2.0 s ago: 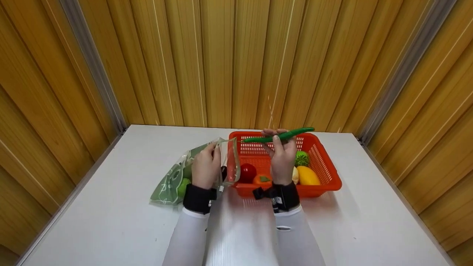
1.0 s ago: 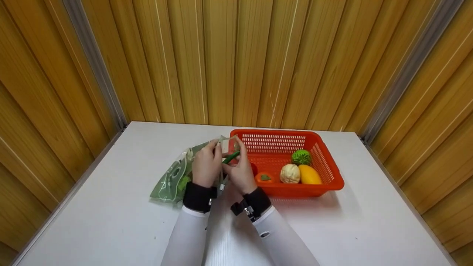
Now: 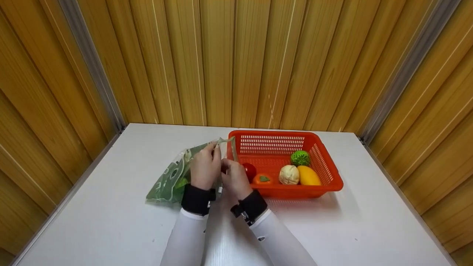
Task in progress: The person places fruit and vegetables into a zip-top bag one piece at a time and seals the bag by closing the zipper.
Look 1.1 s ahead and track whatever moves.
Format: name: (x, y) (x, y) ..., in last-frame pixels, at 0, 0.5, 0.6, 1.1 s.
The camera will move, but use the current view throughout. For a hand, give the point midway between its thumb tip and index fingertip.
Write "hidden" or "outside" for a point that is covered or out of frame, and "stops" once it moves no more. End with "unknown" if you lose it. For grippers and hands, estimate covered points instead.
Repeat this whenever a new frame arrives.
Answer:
right hand: (221, 172) (224, 163) (229, 158) (258, 138)

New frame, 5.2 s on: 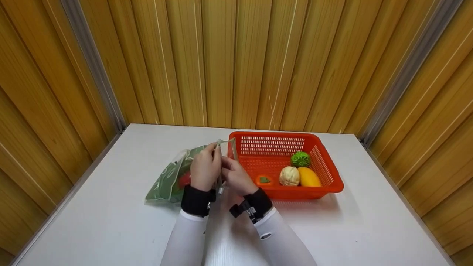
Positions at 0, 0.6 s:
right hand: (217, 164) (238, 152)

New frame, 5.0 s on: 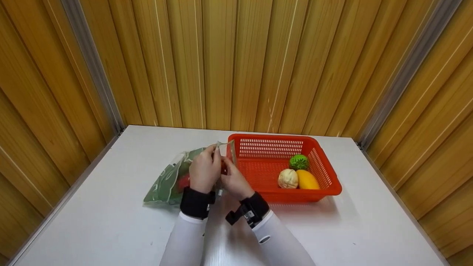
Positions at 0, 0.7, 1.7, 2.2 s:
orange persimmon: (223, 166) (186, 181) stops
right hand: (219, 168) (213, 180) (218, 169) (242, 154)

